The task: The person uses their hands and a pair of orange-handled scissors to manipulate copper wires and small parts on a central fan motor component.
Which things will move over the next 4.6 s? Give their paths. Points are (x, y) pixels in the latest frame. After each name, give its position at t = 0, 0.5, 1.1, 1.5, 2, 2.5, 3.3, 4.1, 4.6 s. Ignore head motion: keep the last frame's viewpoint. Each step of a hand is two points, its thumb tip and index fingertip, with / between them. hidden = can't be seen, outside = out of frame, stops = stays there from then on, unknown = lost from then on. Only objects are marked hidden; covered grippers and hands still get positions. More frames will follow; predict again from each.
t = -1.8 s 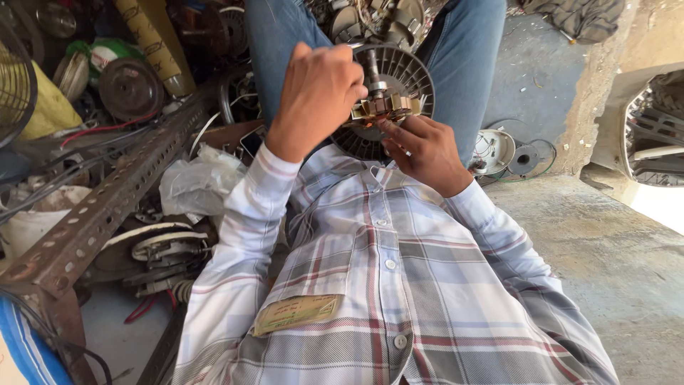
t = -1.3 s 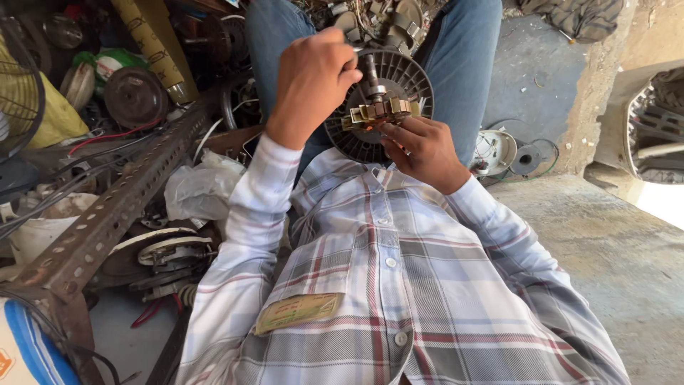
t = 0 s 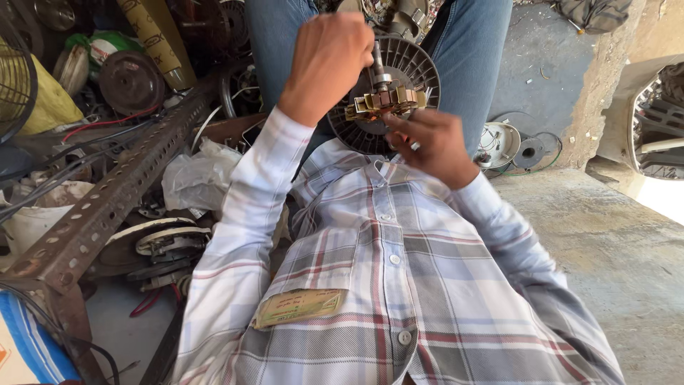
fan motor stator with steel shaft: (386, 102) (386, 102) (384, 102) (403, 100) (383, 101) (391, 105) (391, 105) (379, 99) (398, 102)
thin copper wire: (371, 75) hidden hidden hidden (291, 81) (372, 66) hidden (360, 80) hidden
left hand: (377, 51)/(359, 52) (413, 126)/(401, 132) (366, 63)/(354, 69) (413, 43)/(400, 54) (376, 147)/(370, 143) (385, 36)/(367, 31) (403, 67)/(388, 73) (363, 70)/(348, 73) (403, 60)/(390, 74)
right hand: (392, 137)/(388, 120) (404, 80)/(403, 75) (390, 143)/(387, 119) (396, 68)/(399, 64) (391, 139)/(386, 125) (402, 76)/(408, 60) (383, 75)/(380, 68) (382, 141)/(380, 117) (390, 63)/(403, 60)

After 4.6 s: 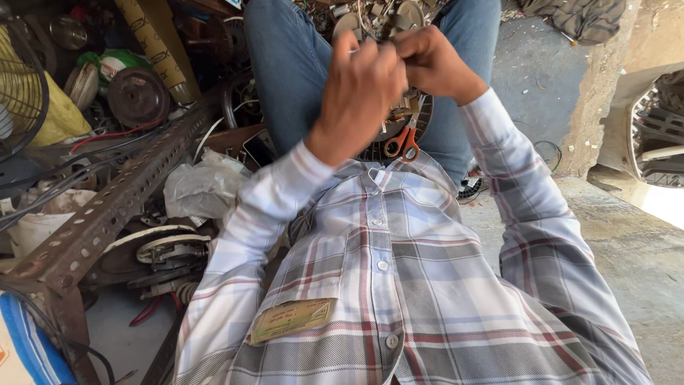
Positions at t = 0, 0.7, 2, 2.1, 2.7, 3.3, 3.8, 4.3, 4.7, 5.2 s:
fan motor stator with steel shaft: (397, 108) (383, 107) (381, 106) (378, 109) (378, 109) (381, 111) (383, 110) (377, 112) (377, 112) (366, 115)
thin copper wire: hidden hidden (363, 87) (371, 78) (299, 89) (364, 92) (341, 93) (320, 94) (304, 94) (301, 107)
left hand: (400, 68)/(387, 82) (359, 79)/(352, 88) (366, 67)/(349, 67) (380, 51)/(364, 49) (396, 171)/(382, 172) (367, 79)/(353, 78) (359, 92)/(342, 88) (409, 32)/(394, 38) (381, 152)/(376, 156) (370, 156)/(368, 153)
right hand: (388, 73)/(401, 70) (383, 144)/(381, 121) (390, 139)/(388, 123) (397, 96)/(419, 104) (393, 88)/(391, 81) (383, 143)/(379, 125) (386, 137)/(385, 125) (394, 77)/(395, 67) (397, 94)/(386, 89) (364, 123)/(359, 107)

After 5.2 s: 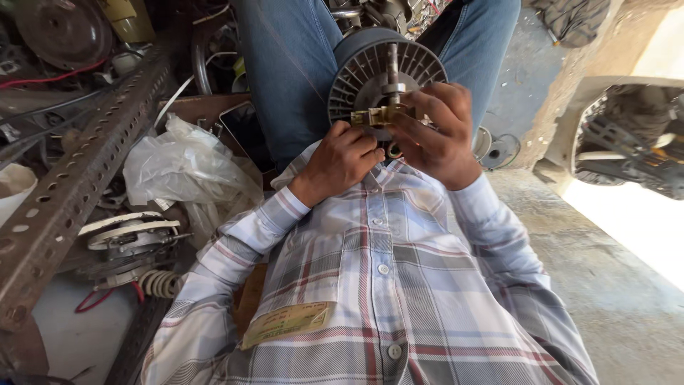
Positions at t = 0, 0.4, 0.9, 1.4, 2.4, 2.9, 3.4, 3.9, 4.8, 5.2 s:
fan motor stator with steel shaft: (389, 115) (400, 115) (398, 115) (401, 112) (413, 114) stops
thin copper wire: (305, 86) (322, 77) hidden hidden hidden (305, 87) (405, 75) (409, 75) (418, 74) (416, 90)
left hand: (381, 158)/(378, 153) (385, 151)/(383, 148) (401, 125)/(373, 137) (396, 116)/(398, 102) (400, 117)/(406, 104) (393, 164)/(378, 161) (414, 42)/(396, 37) (418, 144)/(408, 151) (444, 38)/(426, 31) (428, 70)/(409, 60)
right hand: (389, 128)/(391, 113) (399, 122)/(403, 112) (400, 127)/(407, 117) (399, 123)/(407, 106) (427, 115)/(432, 104) (414, 141)/(422, 127) (426, 129)/(443, 126) (424, 80)/(421, 75) (420, 73)/(433, 54) (411, 127)/(444, 98)

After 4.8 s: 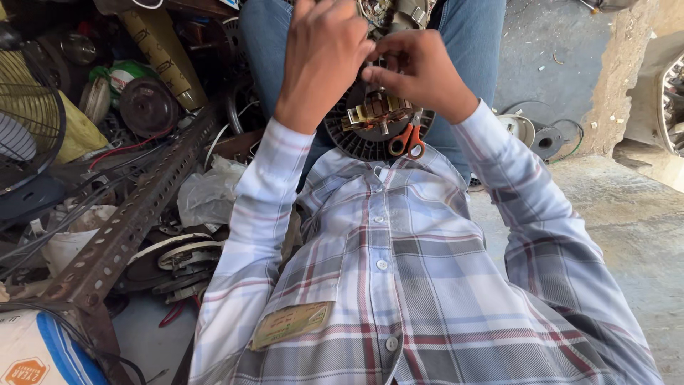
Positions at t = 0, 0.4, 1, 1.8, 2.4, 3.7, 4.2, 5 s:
thin copper wire: (364, 77) (363, 89) (364, 71) hidden hidden (272, 80) (367, 64) (278, 45)
left hand: (373, 42)/(353, 41) (370, 71)/(348, 67) (377, 30)/(360, 26) (364, 134)/(353, 138) (378, 34)/(366, 37) (358, 124)/(344, 131) (381, 36)/(364, 35) (363, 88)/(347, 93)
right hand: (368, 76)/(378, 59) (375, 122)/(388, 89) (372, 76)/(377, 65) (388, 140)/(383, 123) (376, 65)/(376, 58) (384, 140)/(382, 123) (365, 68)/(371, 61) (383, 151)/(377, 124)

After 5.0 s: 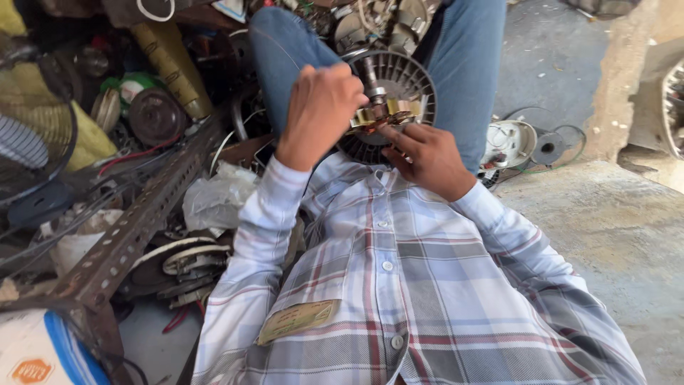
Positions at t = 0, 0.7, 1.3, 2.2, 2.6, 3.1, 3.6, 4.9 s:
thin copper wire: (284, 53) (308, 102) (367, 86) hidden hidden (298, 109) (369, 78) hidden
left hand: (367, 94)/(352, 99) (385, 163)/(380, 171) (371, 52)/(353, 58) (361, 101)/(350, 110) (391, 52)/(378, 53) (366, 152)/(361, 161) (377, 38)/(368, 41) (362, 96)/(347, 98)
right hand: (387, 155)/(381, 129) (397, 86)/(390, 77) (397, 130)/(404, 123) (391, 147)/(386, 128) (374, 78)/(373, 71) (391, 150)/(383, 134) (382, 78)/(385, 64) (387, 157)/(384, 135)

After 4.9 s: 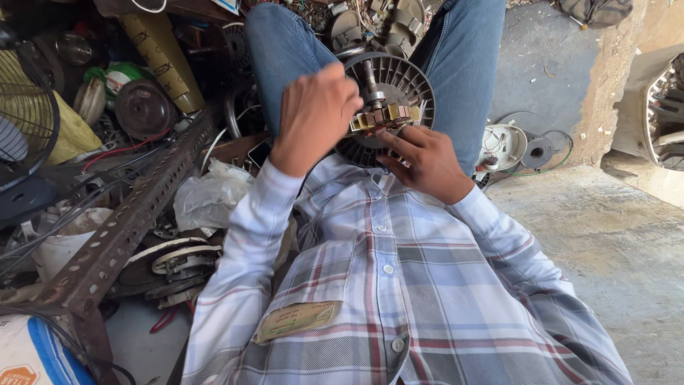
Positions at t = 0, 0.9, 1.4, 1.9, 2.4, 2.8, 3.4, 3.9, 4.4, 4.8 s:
fan motor stator with steel shaft: (383, 117) (380, 119) (381, 122) (380, 119) (373, 130) (373, 130) (357, 127) (384, 136) (382, 137) (381, 128)
thin copper wire: hidden (309, 124) (366, 88) (366, 94) (370, 76) (288, 117) (289, 115) (288, 123) (286, 134) (285, 144)
left hand: (363, 99)/(348, 101) (375, 171)/(368, 174) (375, 52)/(359, 58) (374, 74)/(358, 78) (376, 42)/(362, 47) (368, 176)/(373, 168) (363, 167)/(366, 166) (370, 173)/(379, 167) (369, 175)/(369, 168) (355, 189)/(347, 194)
right hand: (386, 160)/(383, 138) (388, 151)/(382, 138) (395, 93)/(415, 92) (379, 131)/(392, 99) (368, 102)/(368, 93) (387, 117)/(385, 113) (396, 131)/(400, 116) (433, 128)/(426, 115) (410, 142)/(413, 153) (382, 155)/(386, 149)

